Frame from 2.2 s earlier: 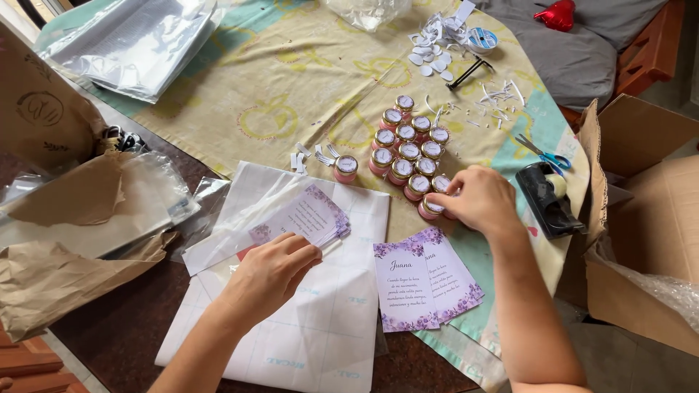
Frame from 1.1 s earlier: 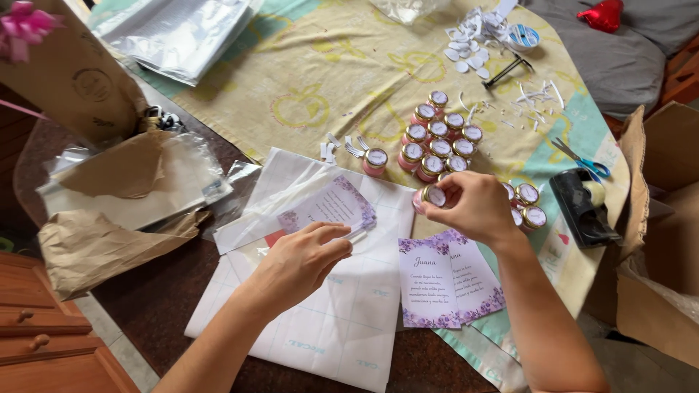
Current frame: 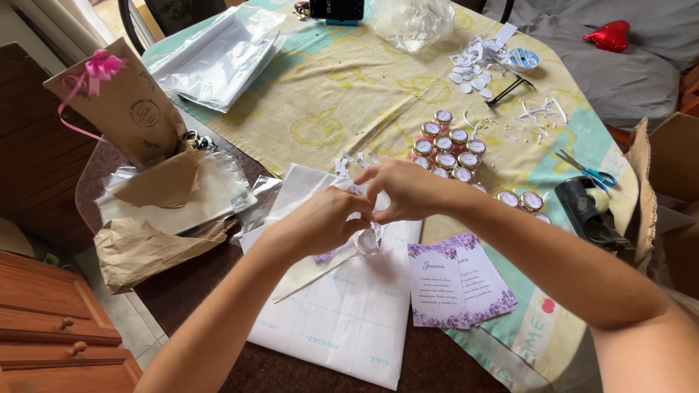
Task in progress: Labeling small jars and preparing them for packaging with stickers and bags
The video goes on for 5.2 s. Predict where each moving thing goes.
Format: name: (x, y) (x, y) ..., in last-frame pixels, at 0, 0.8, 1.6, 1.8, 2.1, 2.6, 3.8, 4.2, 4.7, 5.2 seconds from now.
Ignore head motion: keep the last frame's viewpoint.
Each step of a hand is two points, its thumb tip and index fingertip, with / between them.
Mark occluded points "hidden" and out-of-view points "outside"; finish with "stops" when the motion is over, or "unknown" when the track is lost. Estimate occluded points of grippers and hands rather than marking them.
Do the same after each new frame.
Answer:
small pink jar with gold lid: (368, 241) (367, 242) (374, 236) (373, 236) (372, 238) (375, 261) (376, 269) (379, 255) (374, 256) (372, 259)
clear cellophane bag: (366, 227) (364, 235) (369, 242) (373, 245) (369, 246) (367, 260) (373, 265) (375, 249) (374, 243) (371, 239)
left hand: (366, 227)/(365, 227) (358, 254)/(349, 220) (378, 258)/(363, 237) (365, 237)/(357, 235) (348, 224)/(360, 230) (349, 230)/(356, 239) (369, 242)/(369, 254) (364, 241)/(362, 248) (348, 242)/(363, 226) (338, 236)/(345, 232)
right hand: (373, 219)/(372, 213) (378, 207)/(379, 171) (376, 228)/(372, 227) (377, 235)/(374, 216) (372, 256)/(368, 226) (373, 279)/(368, 243) (382, 256)/(382, 254) (385, 241)/(389, 226) (394, 237)/(399, 230) (412, 212)/(401, 198)

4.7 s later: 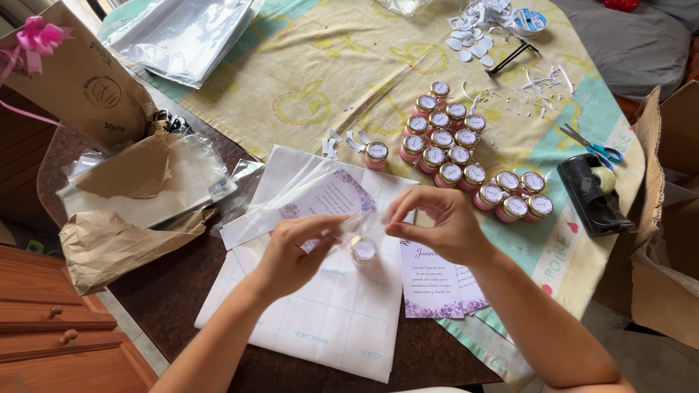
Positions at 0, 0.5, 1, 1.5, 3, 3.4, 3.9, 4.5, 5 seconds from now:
purple floral Juana card: (430, 278) (430, 278) (431, 277) (441, 281) (367, 222) (347, 232) (343, 236) (349, 230) (352, 222)
left hand: (335, 237)/(351, 220) (323, 233)/(331, 229) (338, 218)/(344, 224) (345, 233)/(346, 242) (333, 242)/(328, 217) (323, 223)/(322, 222) (344, 246)/(355, 218) (345, 238)/(357, 232) (332, 218)/(345, 210)
right hand: (385, 231)/(391, 224) (404, 207)/(392, 193) (442, 239)/(443, 221) (446, 241)/(442, 238) (401, 183)/(400, 185) (366, 212)/(370, 211) (374, 224)/(372, 237) (372, 213)/(373, 226) (381, 224)/(373, 194)

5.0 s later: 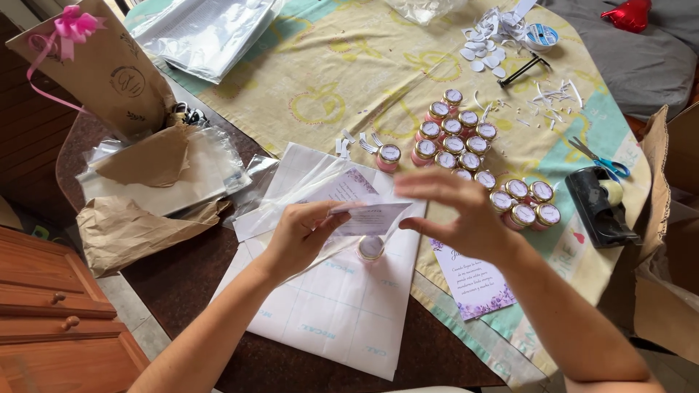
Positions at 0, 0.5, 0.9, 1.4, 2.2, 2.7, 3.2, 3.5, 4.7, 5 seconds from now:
clear cellophane bag: (367, 231) (370, 229) (372, 227) (368, 229) (352, 237) (362, 246) (364, 239) (365, 236) (364, 234) (370, 234)
purple floral Juana card: (369, 218) (368, 221) (373, 217) (369, 221) (349, 232) (360, 241) (364, 234) (363, 232) (363, 227) (370, 227)
left hand: (348, 214)/(361, 207) (344, 214)/(358, 200) (345, 206)/(357, 216) (362, 211)/(371, 200) (322, 256)/(318, 255) (338, 236)/(344, 232) (330, 224)/(334, 220) (336, 228)/(334, 207) (329, 254)/(333, 254) (337, 252)/(336, 248)
right hand: (398, 221)/(393, 191) (409, 212)/(391, 217) (399, 213)/(387, 205) (389, 205)/(380, 219) (389, 208)/(370, 219) (388, 229)/(378, 228) (398, 218)/(401, 220) (395, 206)/(388, 170) (395, 208)/(395, 205) (389, 229)/(388, 206)

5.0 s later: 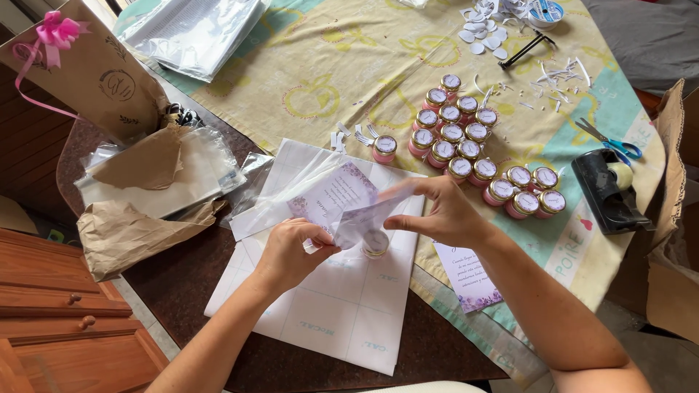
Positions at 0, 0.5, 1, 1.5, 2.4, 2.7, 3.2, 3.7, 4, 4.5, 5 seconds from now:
small pink jar with gold lid: (375, 245) (375, 245) (372, 258) (362, 249) (345, 260) (355, 255) (368, 247) stops
clear cellophane bag: (364, 228) (365, 227) (376, 248) (364, 240) (363, 241) (375, 242) (371, 241) (378, 243) (384, 237) (379, 241) (374, 245)
purple floral Juana card: (364, 222) (365, 221) (377, 240) (374, 235) (368, 239) (377, 242) (377, 238) (381, 245) (384, 239) (380, 243) (378, 249)
left hand: (332, 248)/(331, 244) (332, 254)/(328, 250) (357, 293)/(350, 252) (338, 255)/(338, 238) (357, 268)/(346, 264) (360, 264)/(350, 234) (362, 268)/(355, 230) (351, 270)/(344, 243) (359, 240)/(363, 239) (350, 242)/(350, 239) (481, 369)/(471, 356)
right hand: (380, 224)/(378, 200) (404, 229)/(386, 216) (398, 247)/(386, 239) (397, 230)/(387, 203) (376, 216)/(388, 216) (378, 231)/(389, 229) (385, 245)/(400, 241) (404, 238)/(404, 228) (422, 222)/(423, 226) (427, 207)/(425, 185) (595, 227)/(671, 198)

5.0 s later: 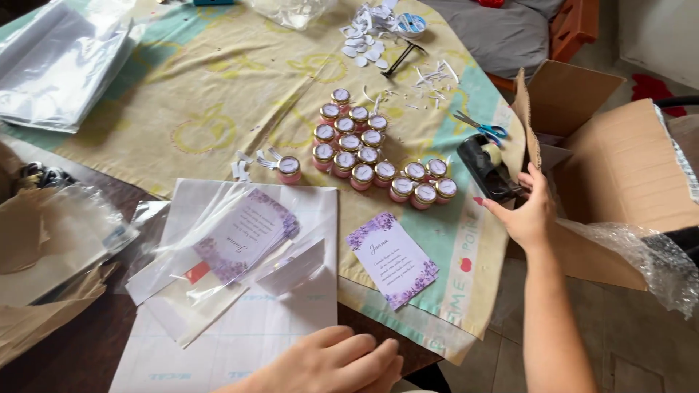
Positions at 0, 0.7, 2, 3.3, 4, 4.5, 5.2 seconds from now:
black tape dispenser: (490, 169) (467, 206) (466, 209) (454, 223) stops
blue-handled scissors: (483, 128) (483, 128) (518, 178) (487, 270) (523, 266) (494, 265) (500, 278)
piece of clear tape: hidden hidden hidden (448, 251) (442, 259) (438, 267) (438, 287)
left hand: (401, 363)/(391, 354) (402, 334)/(390, 334) (453, 244)/(450, 230) (446, 254)/(442, 262) (443, 266)/(436, 270) (433, 272)/(424, 277) (436, 272)/(433, 283)
right hand: (485, 201)/(531, 165) (490, 214)/(523, 189) (508, 191)/(499, 198) (505, 296)/(516, 304) (545, 289)/(539, 307) (493, 296)/(488, 289) (506, 295)/(501, 308)

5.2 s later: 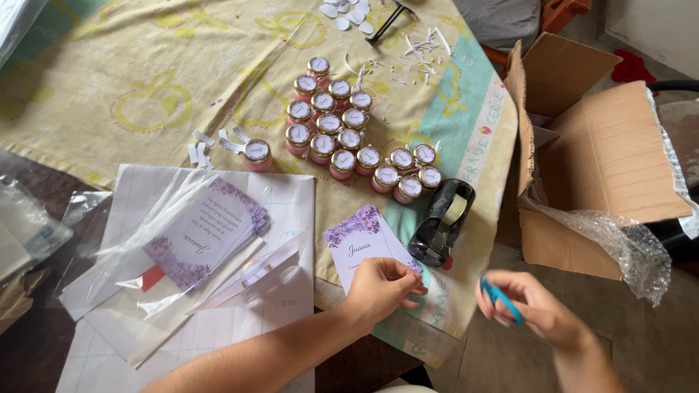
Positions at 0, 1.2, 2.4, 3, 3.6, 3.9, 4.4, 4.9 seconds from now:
clear cellophane bag: (260, 273) (260, 273) (260, 273) (263, 271) (262, 291) (258, 286) (263, 274) (272, 272)
blue-handled scissors: (497, 297) (468, 307) (468, 203) stops
piece of clear tape: (423, 289) (422, 299) (316, 350) (299, 169) (314, 166) (291, 187) (352, 227) (285, 266)
left hand: (421, 273)/(418, 285) (420, 294)/(419, 302) (309, 356)/(309, 357) (245, 288)/(245, 281) (214, 308)/(232, 324) (242, 356)/(235, 329) (229, 284)/(276, 254) (233, 295)/(287, 254)
right hand: (498, 307)/(489, 315) (479, 327)/(496, 319) (320, 352)/(330, 356) (284, 257)/(292, 171) (340, 239)/(318, 160) (282, 268)/(283, 185) (352, 232)/(351, 225) (275, 277)/(282, 273)

